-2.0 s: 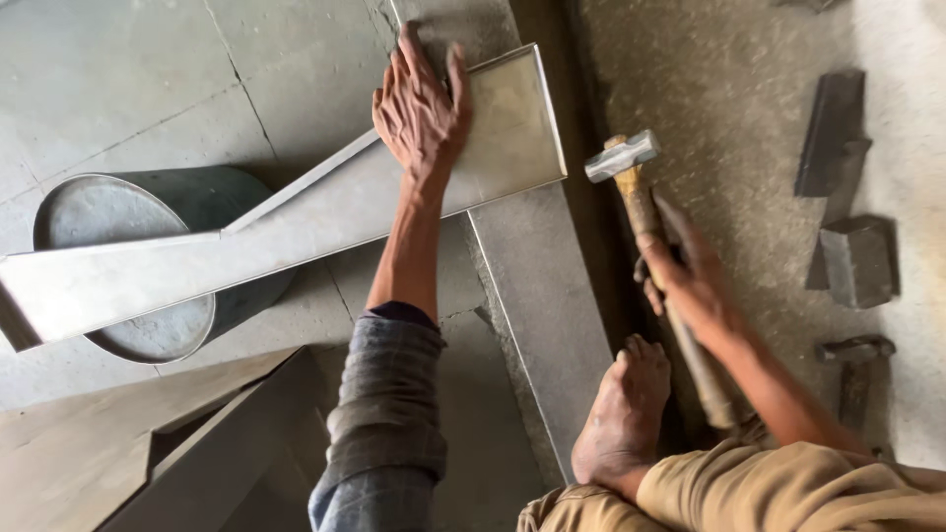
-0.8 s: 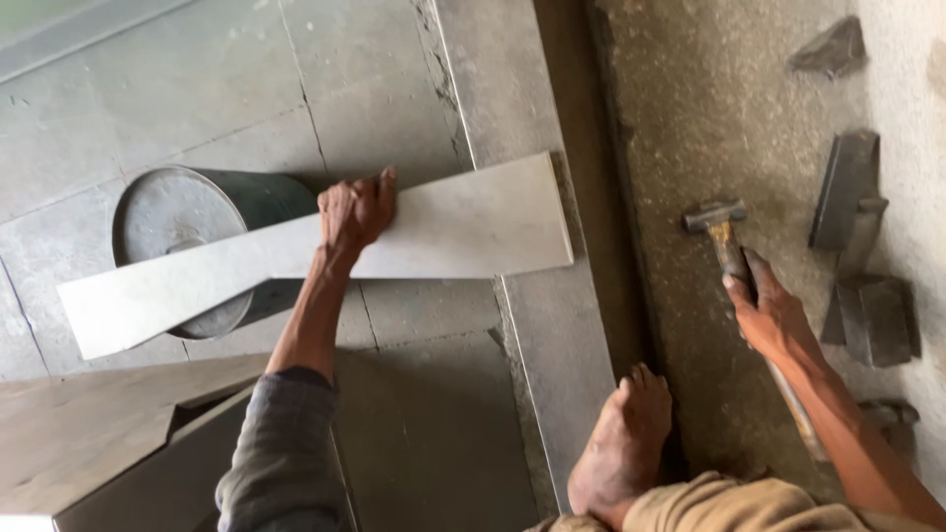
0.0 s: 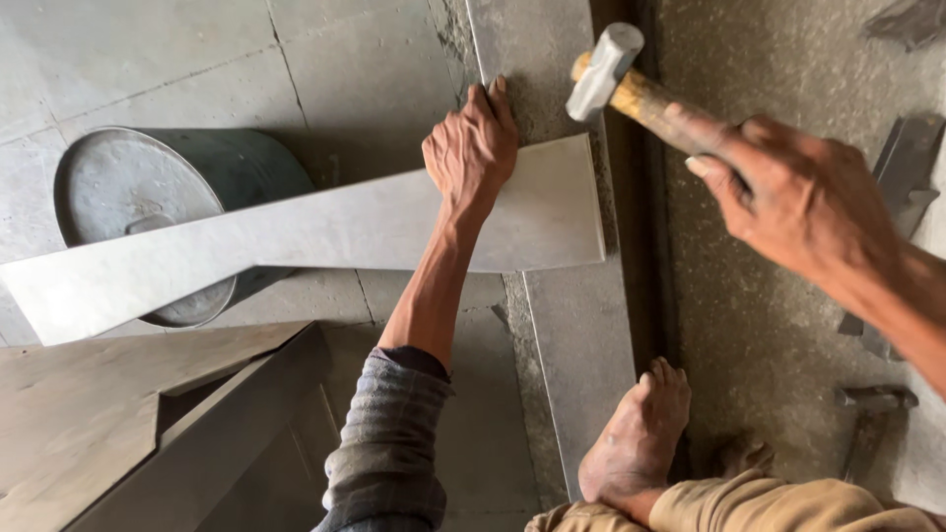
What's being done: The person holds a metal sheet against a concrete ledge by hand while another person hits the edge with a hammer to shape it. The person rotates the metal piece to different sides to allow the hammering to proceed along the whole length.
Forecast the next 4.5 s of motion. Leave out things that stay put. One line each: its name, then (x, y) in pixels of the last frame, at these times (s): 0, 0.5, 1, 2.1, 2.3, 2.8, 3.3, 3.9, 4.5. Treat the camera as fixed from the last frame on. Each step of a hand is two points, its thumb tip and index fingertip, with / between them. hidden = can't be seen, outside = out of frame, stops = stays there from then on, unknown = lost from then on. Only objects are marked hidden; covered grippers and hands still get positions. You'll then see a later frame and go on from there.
long angled metal sheet: (310, 231) (312, 230) (308, 220) (328, 189) (329, 196) (327, 190) (320, 196) stops
steel hammer with yellowish wooden handle: (695, 133) (705, 160) (662, 218) (733, 252) (719, 258) (760, 258) (668, 309) (727, 270) (673, 309)
left hand: (496, 83)/(488, 112) (496, 89)/(490, 124) (492, 76)/(474, 95) (499, 56)/(487, 79) (493, 53)/(472, 59) (494, 72)/(488, 101) (491, 69)/(477, 85) (484, 76)/(481, 111) (490, 71)/(488, 110)
right hand: (710, 165)/(689, 113) (706, 184)/(696, 136) (667, 218)/(683, 168) (715, 267)/(742, 226) (698, 265)/(721, 220) (740, 262)/(735, 243) (668, 305)/(698, 249) (697, 285)/(714, 257) (664, 313)/(695, 256)

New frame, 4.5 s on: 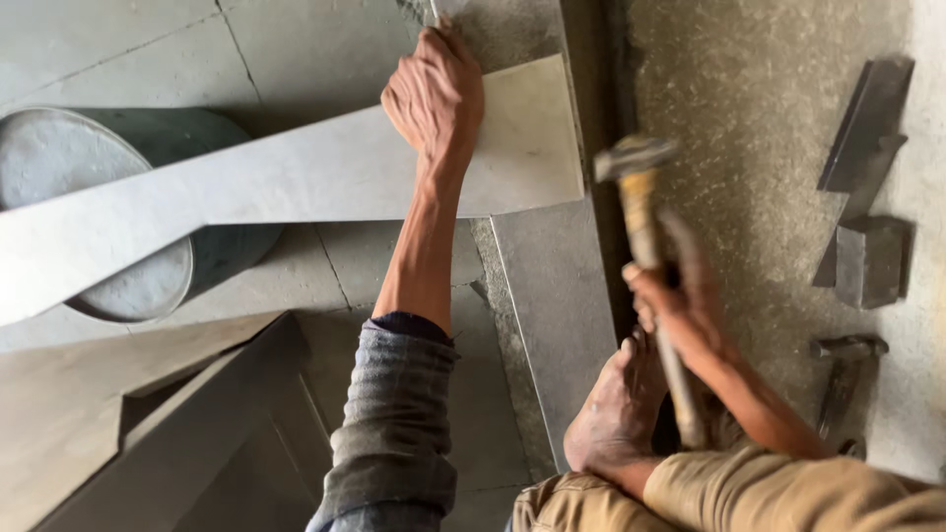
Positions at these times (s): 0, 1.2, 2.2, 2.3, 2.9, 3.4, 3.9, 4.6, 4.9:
long angled metal sheet: (273, 177) (288, 160) (322, 149) (330, 134) (324, 146) (326, 149) (311, 158) (293, 137) (264, 156)
steel hammer with yellowish wooden handle: (652, 269) (718, 253) (734, 221) (699, 225) (706, 218) (714, 244) (659, 263) (697, 225) (730, 225)
left hand: (449, 25)/(450, 70) outside (437, 6)/(438, 49) (441, 4)/(439, 43) (444, 46)/(436, 58) (442, 25)/(442, 55) (450, 29)/(442, 44) (439, 16)/(435, 43) (422, 51)/(409, 76)
right hand: (643, 274)/(671, 214) (693, 252)/(733, 187) (687, 222)/(699, 229) (682, 229)/(705, 215) (661, 241)/(671, 254) (681, 234)/(692, 223) (655, 249)/(664, 227) (670, 233)/(681, 210) (690, 242)/(698, 225)

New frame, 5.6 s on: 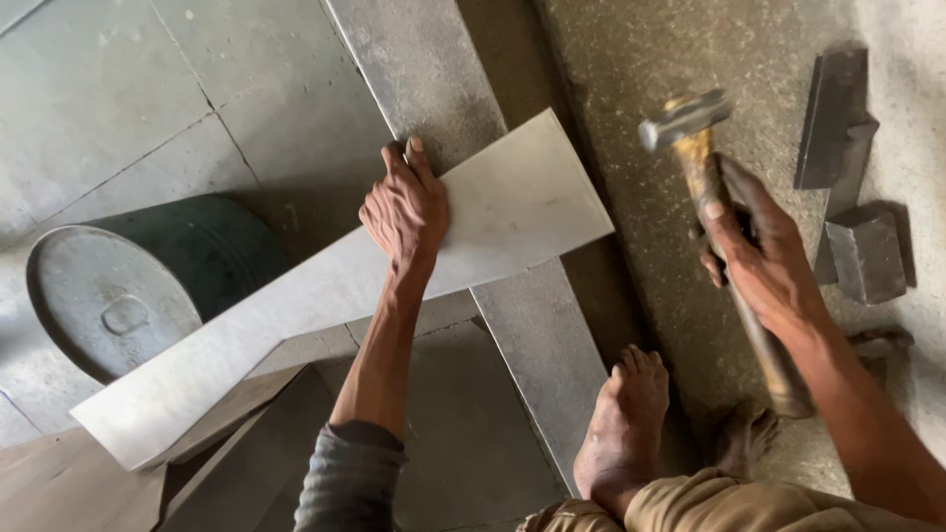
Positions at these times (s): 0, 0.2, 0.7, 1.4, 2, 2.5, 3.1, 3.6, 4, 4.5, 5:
long angled metal sheet: (333, 285) (332, 274) (328, 277) (321, 275) (313, 276) (318, 273) (318, 277) (310, 278) (314, 260) (303, 259) (315, 242)
steel hammer with yellowish wooden handle: (721, 229) (670, 245) (706, 200) (683, 200) (682, 176) (659, 186) (665, 176) (650, 218) (688, 194) (654, 216) (692, 222)
left hand: (413, 139)/(407, 159) (407, 134)/(407, 161) (401, 143)/(404, 165) (400, 146)/(404, 163) (396, 143)/(406, 166) (397, 133)/(407, 159) (392, 130)/(403, 155) (384, 114)/(397, 132) (372, 106)/(388, 134) (372, 98)/(368, 126) (371, 98)/(383, 126)
right hand: (709, 210)/(714, 157) (664, 231)/(668, 175) (699, 188)/(700, 148) (672, 194)/(667, 159) (670, 182)/(678, 137) (646, 169)/(641, 121) (653, 159)/(654, 107) (652, 194)/(651, 154) (680, 174)/(676, 135) (664, 204)/(658, 165) (690, 202)/(683, 173)

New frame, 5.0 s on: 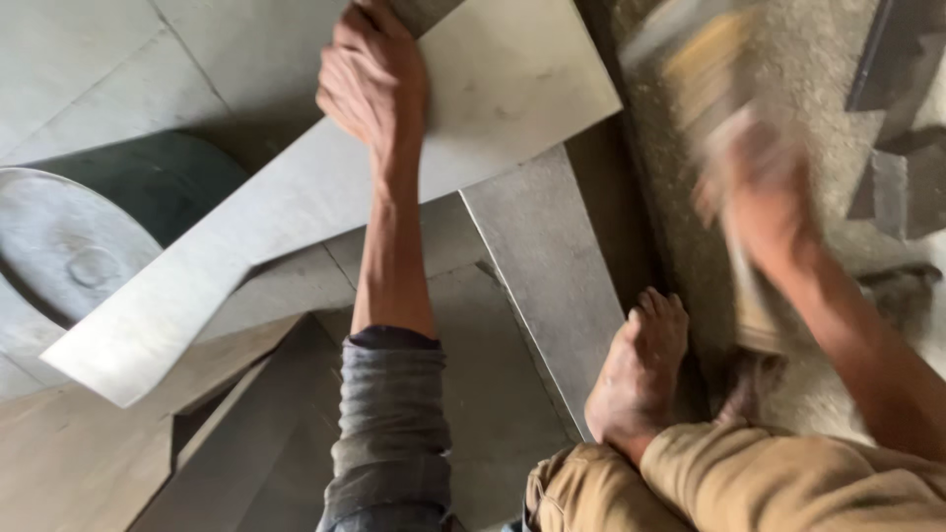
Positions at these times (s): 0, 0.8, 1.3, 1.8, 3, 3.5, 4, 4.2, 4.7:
long angled metal sheet: (303, 195) (266, 191) (274, 196) (256, 186) (246, 175) (244, 181) (237, 158) (233, 175) (230, 183)
steel hammer with yellowish wooden handle: (732, 163) (673, 175) (737, 168) (661, 232) (693, 173) (659, 220) (652, 201) (661, 199) (630, 167)
left hand: (356, 17)/(371, 55) outside/(350, 38) (350, 12)/(364, 62) outside/(349, 23) outside/(356, 51) outside/(363, 40) (340, 3)/(357, 48) outside/(357, 27) outside/(361, 18)
right hand: (733, 139)/(725, 104) (689, 156)/(675, 124) (728, 140)/(714, 130) (691, 188)/(687, 152) (667, 174)/(676, 137) (634, 218)/(651, 160) (629, 212)/(661, 158) (635, 216)/(667, 152) (608, 150)/(634, 82)

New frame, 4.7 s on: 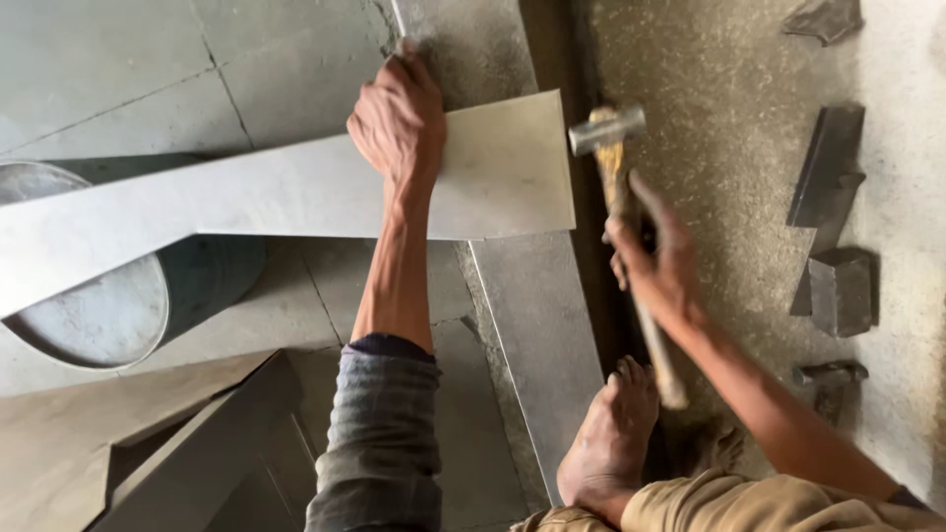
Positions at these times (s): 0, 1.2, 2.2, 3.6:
long angled metal sheet: (263, 192) (194, 207) (196, 208) (187, 217)
steel hammer with yellowish wooden handle: (625, 236) (721, 207) (587, 102) (753, 149)
left hand: (408, 35)/(414, 74) (352, 64)/(349, 101) (354, 60)/(360, 101) (355, 62)/(351, 95)
right hand: (615, 217)/(641, 166) (712, 223)/(726, 163) (595, 139)/(568, 84) (814, 224)/(859, 191)

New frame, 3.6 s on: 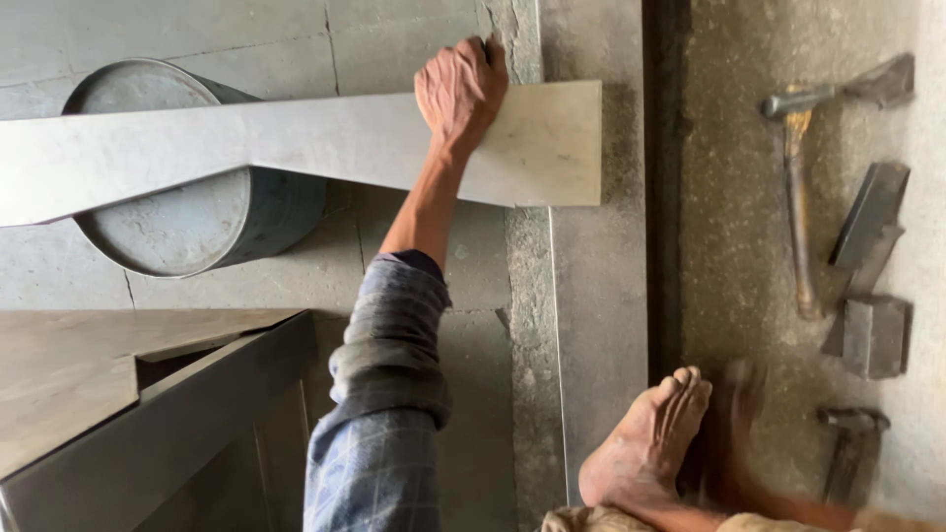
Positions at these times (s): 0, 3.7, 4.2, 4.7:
steel hammer with yellowish wooden handle: (798, 192) (625, 123) (631, 118) (746, 135)
right hand: (850, 264)/(894, 240) (654, 149)/(615, 126) (662, 143)/(620, 116) (758, 156)/(731, 124)

